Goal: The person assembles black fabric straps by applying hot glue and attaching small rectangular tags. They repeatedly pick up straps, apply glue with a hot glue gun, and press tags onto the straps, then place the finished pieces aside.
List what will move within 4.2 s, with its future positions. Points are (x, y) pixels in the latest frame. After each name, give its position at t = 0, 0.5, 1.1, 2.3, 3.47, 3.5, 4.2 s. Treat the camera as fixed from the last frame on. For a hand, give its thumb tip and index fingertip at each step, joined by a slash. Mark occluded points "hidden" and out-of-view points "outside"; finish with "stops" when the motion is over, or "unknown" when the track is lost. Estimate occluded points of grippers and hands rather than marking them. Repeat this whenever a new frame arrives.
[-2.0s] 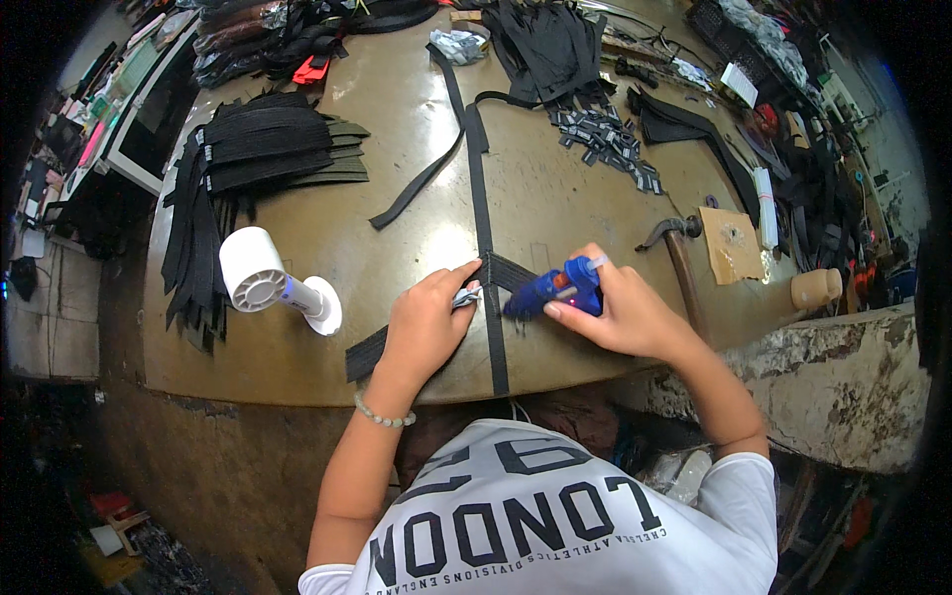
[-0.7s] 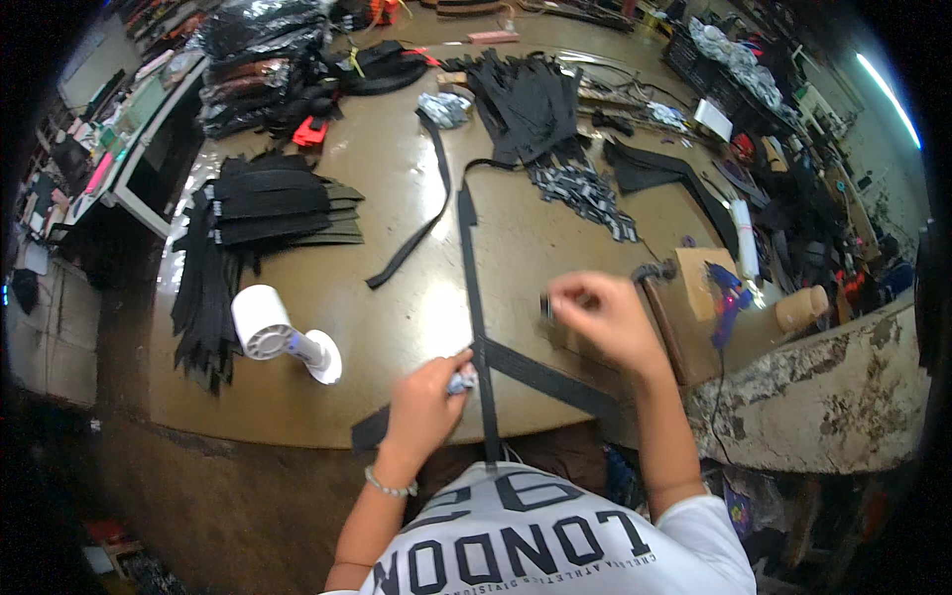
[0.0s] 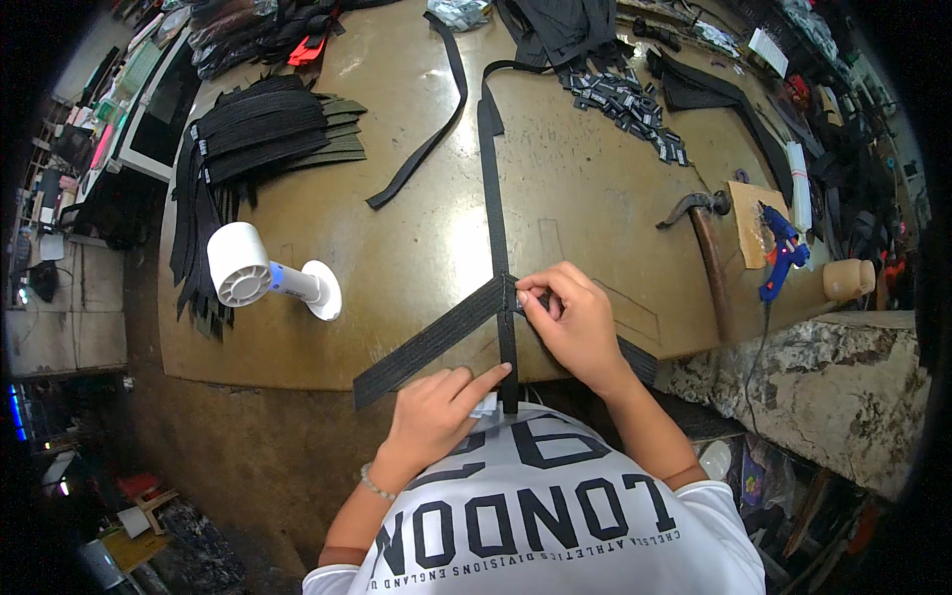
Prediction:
wooden-handled hammer: (707, 245) (707, 245) (707, 245) (707, 245) (668, 211) (674, 206) (683, 213)
narrow black strap: (500, 265) (499, 263) (494, 234) (496, 234) (515, 234) (519, 223) (537, 257)
V-shaped wide black strap: (497, 292) (497, 290) (518, 301) (506, 282) (527, 297) (533, 291) (533, 317)
bunch of white labels: (483, 405) (476, 332) (478, 298) (484, 303) (492, 324) (497, 327) (495, 309)
small black and grey tag: (519, 300) (515, 293) hidden hidden (527, 289) (528, 283) hidden
left hand: (485, 401)/(501, 370) (488, 332)/(487, 314) (506, 302)/(480, 279) (502, 302)/(499, 269) (489, 339)/(482, 318) (496, 338)/(490, 317) (516, 303)/(512, 287)
right hand: (525, 298)/(524, 286) (518, 294)/(522, 280) (502, 277)/(496, 248) (559, 314)/(538, 290) (657, 243)/(670, 226) (643, 252)/(653, 231) (529, 304)/(524, 290)

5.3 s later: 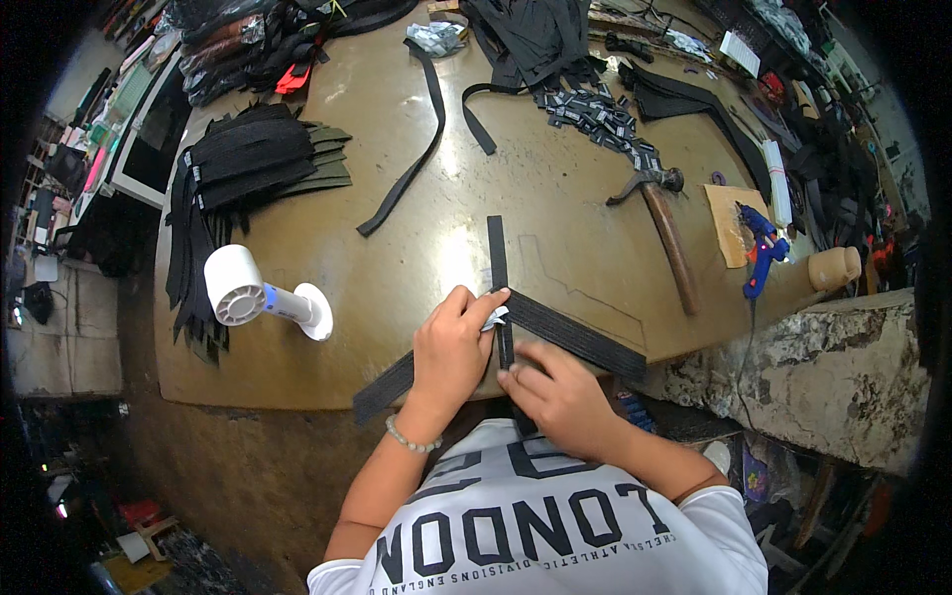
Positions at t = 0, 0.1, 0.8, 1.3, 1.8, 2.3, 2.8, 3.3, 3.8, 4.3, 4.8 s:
blue hot glue gun: (763, 247) (763, 247) (613, 253) (543, 233) (550, 275) (544, 287) (757, 207) (755, 237) stops
narrow black strap: (500, 286) (499, 283) (478, 277) stops
V-shaped wide black strap: (513, 303) (514, 302) (495, 278) (492, 273) stops
bunch of white labels: (494, 317) (495, 318) (469, 304) (466, 304) (466, 301) (465, 299) (437, 296) (433, 337) (457, 347) (384, 384) (442, 365)
single white printed label: hidden hidden hidden hidden hidden hidden hidden hidden (486, 301) (515, 402) (493, 355)
left hand: (485, 323)/(503, 292) (483, 325)/(503, 292) (466, 317)/(475, 286) (469, 310)/(474, 281) (470, 307)/(472, 284) (471, 304)/(465, 278) (449, 290)/(439, 266) (410, 302)/(427, 262) (416, 303)/(442, 265) (327, 314)/(353, 318) (486, 359)/(484, 333)
right hand: (525, 391)/(512, 371) (560, 396)/(550, 382) (631, 279)/(652, 226) (541, 258)/(561, 209) (552, 301)/(569, 248) (543, 315)/(566, 267) (743, 219)/(749, 222) (548, 352)/(548, 331) (476, 343)/(464, 332) (503, 400)/(478, 397) (496, 373)/(475, 318)

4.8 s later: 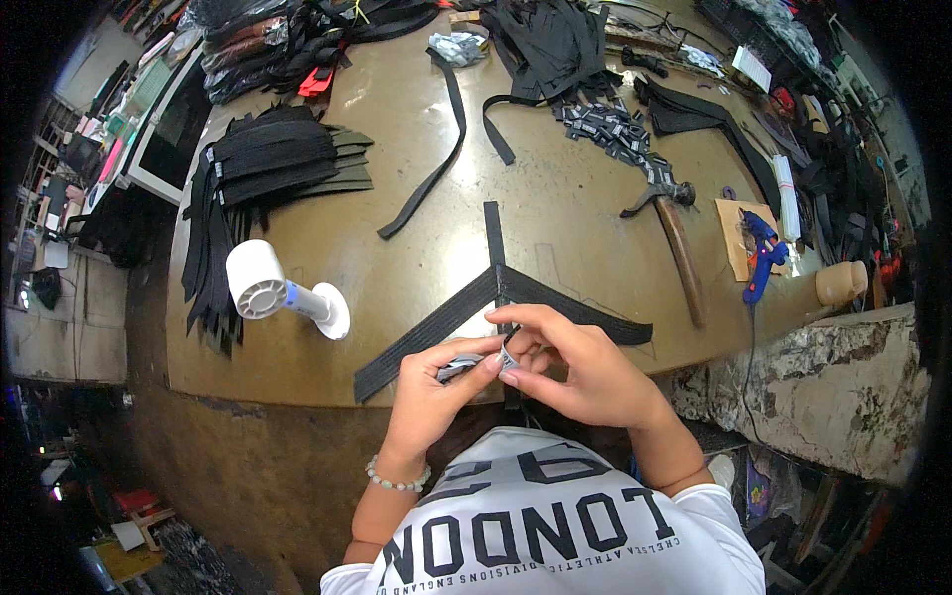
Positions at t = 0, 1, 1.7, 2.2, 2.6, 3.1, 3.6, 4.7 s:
narrow black strap: (498, 275) (498, 275) (498, 275) (498, 275) (498, 275) (498, 275) (498, 275) (495, 221)
bunch of white labels: (457, 367) (465, 363) (456, 360) (452, 359) (468, 303) (469, 299) (477, 298) (491, 292)
single white printed label: (507, 358) (512, 359) (506, 350) (509, 345) (496, 287) (496, 285) (497, 280) hidden
left hand: (499, 363)/(499, 338) (506, 356)/(506, 342) (487, 346)/(486, 346) (497, 349)/(494, 341) (490, 294)/(473, 295) (487, 292)/(473, 282) (490, 294)/(480, 287) (502, 295)/(497, 266)
right hand: (510, 376)/(491, 322) (515, 381)/(501, 329) (515, 361)/(508, 344) (521, 346)/(514, 344) (504, 285)/(514, 285) (506, 283)/(519, 279) (525, 336)/(538, 314) (516, 189)/(507, 171)

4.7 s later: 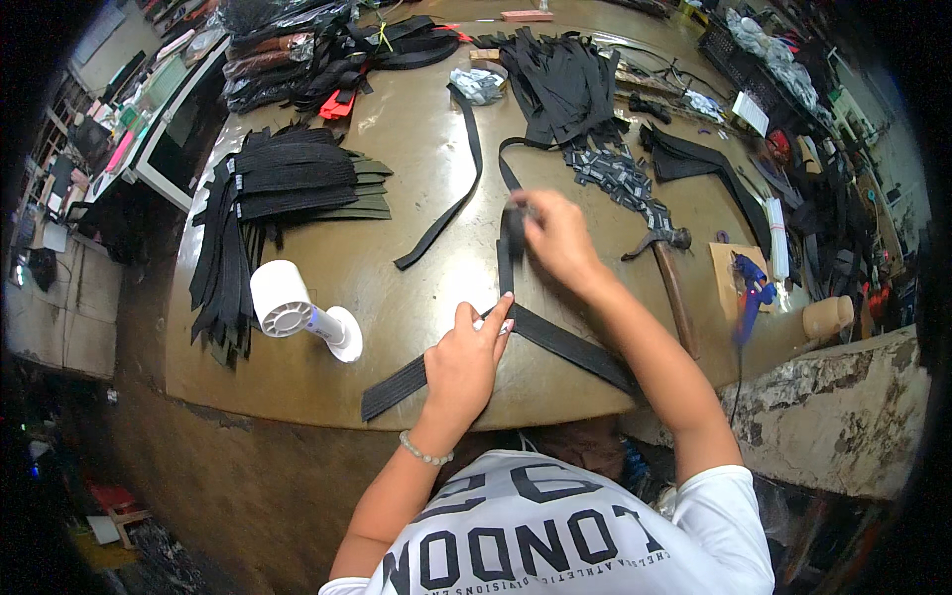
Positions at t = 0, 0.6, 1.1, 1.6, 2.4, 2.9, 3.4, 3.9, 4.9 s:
blue hot glue gun: (751, 292) (751, 292) (751, 292) (751, 292) (751, 292) (751, 292) (751, 292) (751, 292) (566, 303)
wooden-handled hammer: (666, 275) (620, 293) (556, 338) (683, 296) (657, 285) stops
narrow black strap: (509, 260) (506, 267) (507, 271) (552, 174) hidden hidden hidden hidden hidden
V-shaped wide black strap: (518, 317) (511, 316) (504, 315) (535, 121) hidden hidden hidden hidden hidden
narrow black strap: (476, 183) (476, 183) (476, 183) (476, 183) (475, 185) (460, 243) (482, 298) (497, 290) (502, 287)
bunch of white labels: (498, 326) (472, 347) (469, 338) (454, 84) (448, 380) (438, 336) (483, 418) (480, 444) (490, 444)
left hand: (508, 329)/(505, 301) (479, 347)/(474, 321) (479, 339)/(471, 321) (380, 134)/(397, 90) (423, 331)/(423, 293) (467, 320)/(450, 348) (504, 410)/(488, 407) (500, 431)/(495, 411) (507, 432)/(505, 416)
right hand: (526, 229)/(518, 211) (612, 323)/(615, 333) (572, 358)/(587, 363) (686, 305)/(689, 310) (669, 306)/(683, 306) (513, 327)/(488, 330) (480, 186)/(477, 180) (670, 259)/(683, 232) (562, 323)/(576, 279)

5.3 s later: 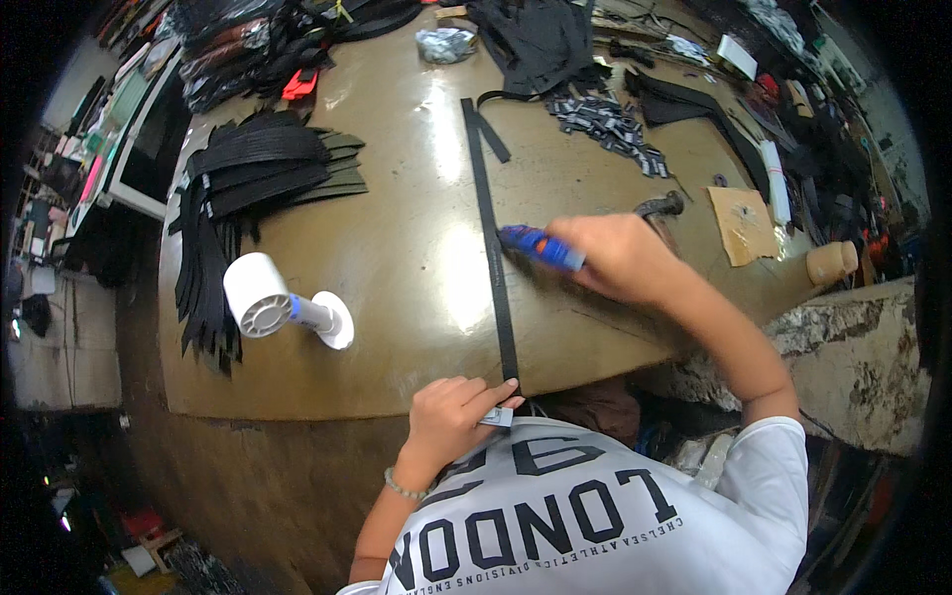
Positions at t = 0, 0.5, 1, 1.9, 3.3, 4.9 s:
blue hot glue gun: (544, 247) (768, 253) (768, 253) (768, 253) (768, 253) (751, 208)
narrow black strap: (492, 245) (475, 234) (481, 237) (491, 236) stops
V-shaped wide black strap: hidden hidden (707, 113) (499, 267) stops
bunch of white labels: (497, 416) (478, 420) (488, 417) (498, 414) (475, 300) (476, 306)
left hand: (517, 402)/(511, 386) (502, 407)/(495, 393) (510, 406)/(505, 390) (515, 404)/(513, 387) (484, 298)/(486, 276) (479, 309)/(480, 270)
right hand: (564, 261)/(560, 217) (798, 224)/(810, 217) (706, 112)/(718, 114) (506, 271)/(510, 253) (712, 287)/(728, 298) (727, 220)/(740, 219)

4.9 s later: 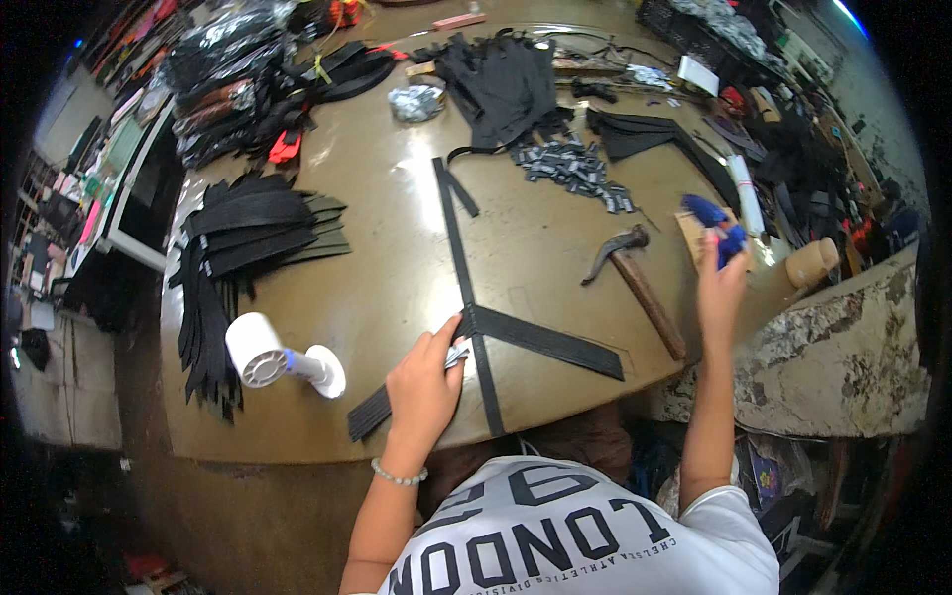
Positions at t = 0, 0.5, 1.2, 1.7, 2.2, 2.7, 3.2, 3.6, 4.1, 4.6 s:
blue hot glue gun: (717, 228) (746, 264) stops
narrow black strap: (464, 283) (476, 297) (477, 300) stops
V-shaped wide black strap: (476, 318) (486, 337) (486, 336) (486, 335) (486, 335) (486, 335) (486, 338) (488, 339) (491, 337) (497, 348)
bunch of white labels: (457, 353) (465, 373) (463, 375) (458, 392) (411, 368) (432, 392) (452, 352) (454, 353) stops
small black and grey tag: hidden hidden (629, 194) (448, 348) (425, 358) (476, 370) (472, 342) (473, 341) hidden hidden
left hand: (460, 355)/(458, 319) (468, 371)/(468, 337) (466, 372)/(467, 341) (481, 378)/(476, 367) (410, 372)/(412, 353) (473, 380)/(467, 379) (473, 345)/(455, 356) (476, 349)/(461, 337) (475, 351)/(470, 335) (476, 352)/(472, 338)
right hand: (693, 244)/(708, 240) (639, 209)/(640, 198) (627, 190)/(634, 191) (503, 374)/(493, 360) (541, 344)/(538, 337) (483, 384)/(478, 372) (516, 357)/(516, 348) (521, 405)/(511, 391) (511, 384)/(492, 369) (485, 325)/(493, 324)

